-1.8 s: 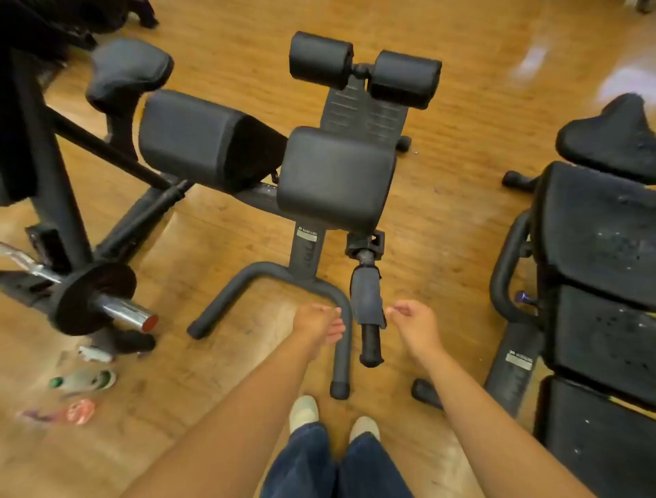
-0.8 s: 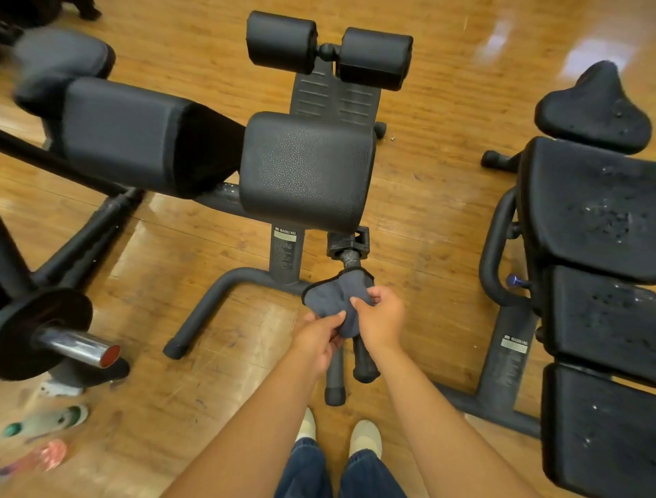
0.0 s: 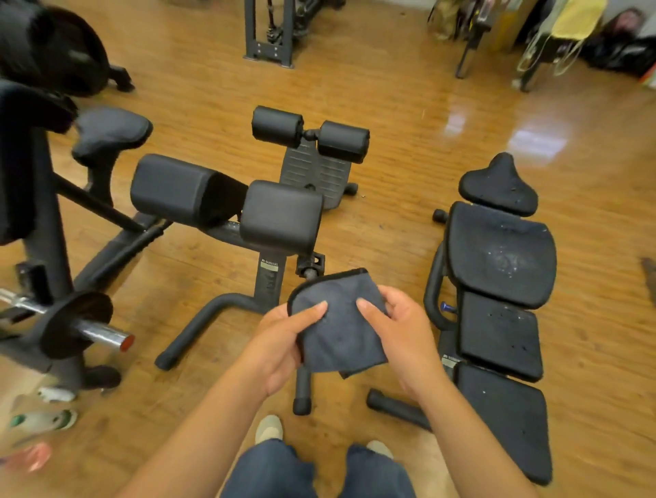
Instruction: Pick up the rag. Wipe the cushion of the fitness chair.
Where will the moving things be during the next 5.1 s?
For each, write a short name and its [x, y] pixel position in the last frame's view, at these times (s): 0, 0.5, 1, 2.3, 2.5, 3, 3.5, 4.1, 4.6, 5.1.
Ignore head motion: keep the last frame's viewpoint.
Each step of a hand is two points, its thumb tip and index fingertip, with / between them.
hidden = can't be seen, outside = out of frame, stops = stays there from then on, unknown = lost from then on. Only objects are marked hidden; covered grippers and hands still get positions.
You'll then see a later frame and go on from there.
dark gray cleaning rag: [338, 323] [495, 418] outside [528, 385] [498, 377] [475, 409] [524, 434] [517, 429] [481, 415] [539, 433]
left hand: [327, 306]/[332, 300] [457, 394]/[456, 397] outside [505, 450]/[485, 443] [496, 446]/[472, 445] [499, 453]/[474, 449] [497, 459]/[473, 449] [496, 456]/[473, 451] [495, 457]/[473, 452] [497, 451]/[473, 449]
right hand: [357, 299]/[353, 292] [490, 376]/[499, 372] outside [518, 372]/[513, 377] [501, 378]/[492, 375] [483, 430]/[464, 426] [545, 461]/[514, 455] [525, 449]/[497, 443] [487, 432]/[463, 423] [542, 445]/[519, 440]

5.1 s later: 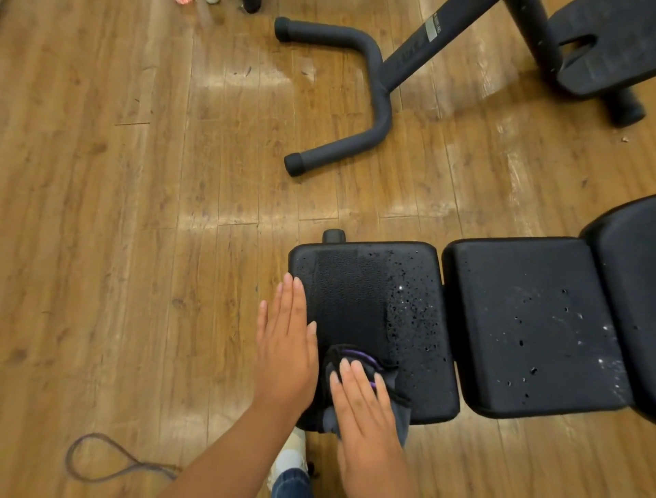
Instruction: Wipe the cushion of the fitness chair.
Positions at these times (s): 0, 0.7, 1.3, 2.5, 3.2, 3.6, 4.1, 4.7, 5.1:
dark gray cleaning rag: [366, 390] [362, 269] [384, 393] [399, 391] [412, 286] [416, 266] [438, 411] [435, 394] [432, 325]
left hand: [307, 319]/[295, 280] [307, 316]/[294, 280] [307, 318]/[294, 281] [309, 316]/[294, 278] [314, 322]/[310, 281] stops
right hand: [347, 402]/[339, 358] [348, 277]/[341, 248] [361, 401]/[359, 358] [373, 407]/[362, 369] [403, 297]/[389, 263] [410, 276]/[393, 247] [428, 429]/[412, 385] [429, 403]/[420, 365] [430, 332]/[423, 293]

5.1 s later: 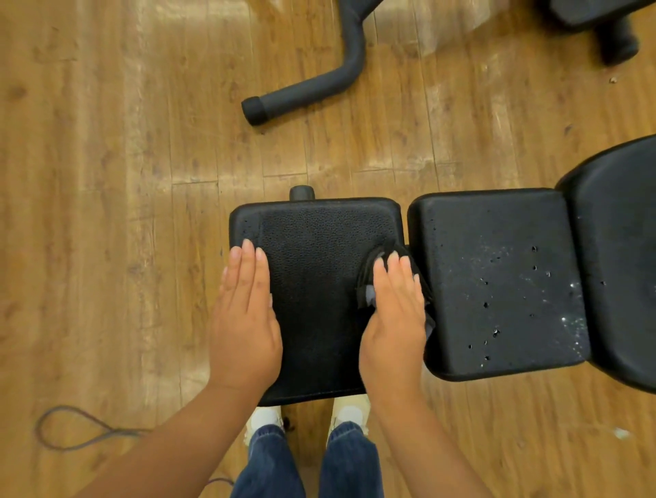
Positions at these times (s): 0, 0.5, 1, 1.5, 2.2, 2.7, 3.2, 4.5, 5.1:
dark gray cleaning rag: [394, 290] [388, 229] [288, 222] [311, 214] [379, 212] [392, 282] [369, 368] [387, 206] [390, 398]
left hand: [260, 292]/[255, 250] [261, 297]/[256, 250] [285, 301]/[273, 261] [257, 297]/[256, 249] [258, 296]/[256, 249] [259, 294]/[255, 249] [258, 294]/[253, 248] [258, 298]/[255, 248] [263, 292]/[251, 249]
right hand: [391, 298]/[385, 255] [368, 220]/[372, 193] [235, 226]/[246, 198] [303, 229]/[271, 183] [361, 226]/[367, 188] [366, 302]/[380, 263] [336, 374]/[361, 336] [384, 208]/[392, 186] [384, 406]/[381, 365]

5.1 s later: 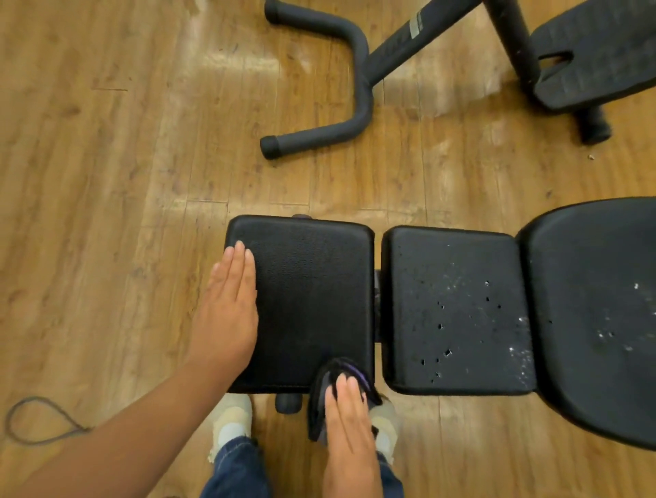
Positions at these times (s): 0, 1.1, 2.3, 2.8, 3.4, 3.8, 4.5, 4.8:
dark gray cleaning rag: [343, 397] [439, 238] [428, 362] [421, 248] [421, 360] [435, 339] [444, 250] [452, 335]
left hand: [247, 289]/[242, 252] [364, 300]/[362, 265] [364, 300]/[360, 263] stops
right hand: [338, 405]/[339, 365] [404, 244]/[406, 217] [408, 370]/[393, 343] [398, 261]/[388, 242] [403, 379]/[388, 354] [418, 349]/[410, 317] [418, 258]/[420, 233] [426, 360]/[424, 317]

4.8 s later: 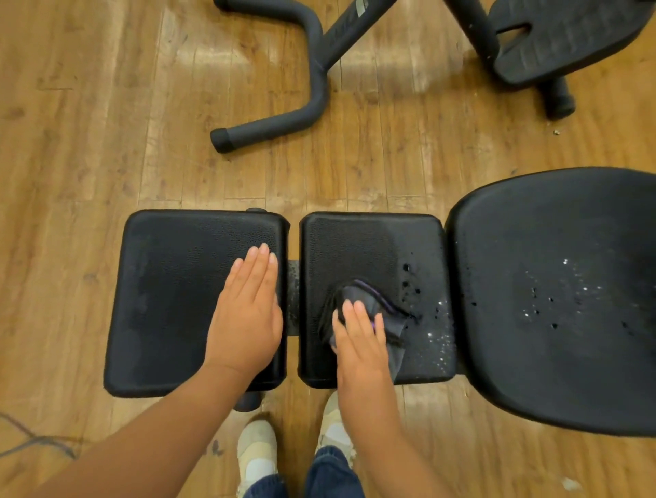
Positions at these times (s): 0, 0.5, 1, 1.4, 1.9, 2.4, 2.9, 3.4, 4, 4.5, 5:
dark gray cleaning rag: [369, 323] [382, 338] [386, 240] [395, 303] [404, 358] [411, 261] [414, 252] [428, 359] [437, 227] [445, 345] [436, 239]
left hand: [270, 292]/[267, 257] [271, 292]/[267, 255] [271, 292]/[268, 256] [269, 293]/[268, 256] [318, 299]/[315, 260] [337, 312]/[325, 272] [338, 311]/[326, 271] [339, 312]/[327, 271] [338, 311]/[326, 270] [341, 311]/[325, 273] [338, 320]/[326, 274]
right hand: [345, 351]/[337, 306] [369, 356]/[356, 321] [367, 252]/[366, 224] [371, 324]/[368, 293] [388, 367]/[380, 340] [387, 273]/[386, 244] [393, 270]/[392, 240] [411, 371]/[401, 345] [416, 229]/[417, 204] [426, 362]/[420, 328] [413, 240]/[420, 221]

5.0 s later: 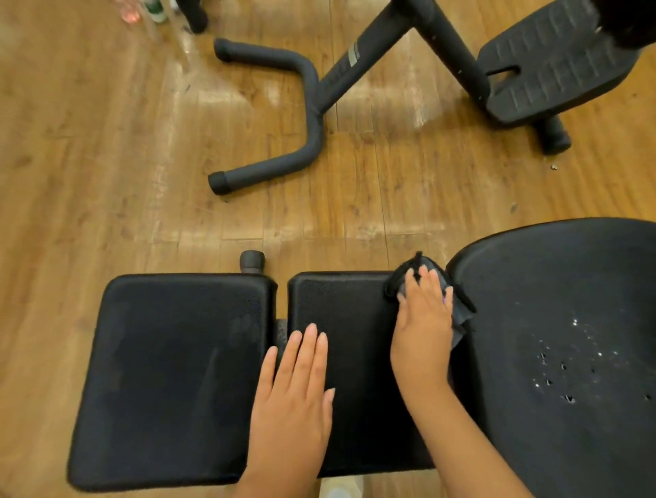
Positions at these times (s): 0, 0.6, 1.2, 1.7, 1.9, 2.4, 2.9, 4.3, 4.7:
dark gray cleaning rag: [430, 296] [339, 285] [426, 279] [345, 273] [411, 278] [438, 372] [369, 444] [512, 332] [504, 361]
left hand: [326, 392]/[313, 337] [325, 377]/[317, 345] [329, 386]/[315, 335] [328, 384]/[315, 335] [328, 383]/[315, 333] [329, 382]/[316, 331] [324, 381]/[315, 331] [452, 359]/[429, 318] [446, 358]/[425, 317]
right hand: [407, 297]/[413, 276] [298, 282]/[300, 278] [402, 272]/[395, 280] [317, 276]/[309, 254] [393, 289]/[386, 260] [425, 394]/[428, 355] [333, 463]/[336, 423] [487, 367]/[479, 323] [475, 386]/[459, 355]

